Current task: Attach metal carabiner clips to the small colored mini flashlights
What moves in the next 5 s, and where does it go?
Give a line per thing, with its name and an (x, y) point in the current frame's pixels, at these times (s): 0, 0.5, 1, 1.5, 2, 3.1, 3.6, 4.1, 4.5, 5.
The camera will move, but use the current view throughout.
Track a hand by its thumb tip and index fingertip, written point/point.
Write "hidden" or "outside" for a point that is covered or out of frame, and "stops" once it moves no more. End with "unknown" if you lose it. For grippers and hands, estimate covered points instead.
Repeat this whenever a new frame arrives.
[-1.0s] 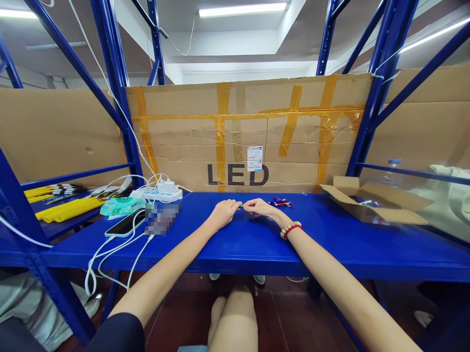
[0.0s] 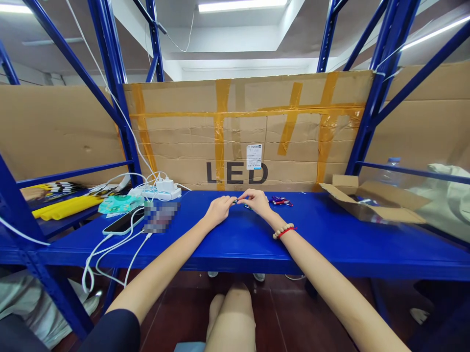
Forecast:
right hand: (235, 199)/(238, 200) (236, 202)/(238, 201) (235, 201)/(238, 202) (234, 203)/(236, 206) (237, 195)/(238, 196) (249, 195)/(248, 201) (256, 226)/(258, 222) (265, 234)/(260, 225) (250, 214)/(247, 211) (240, 218)/(239, 216)

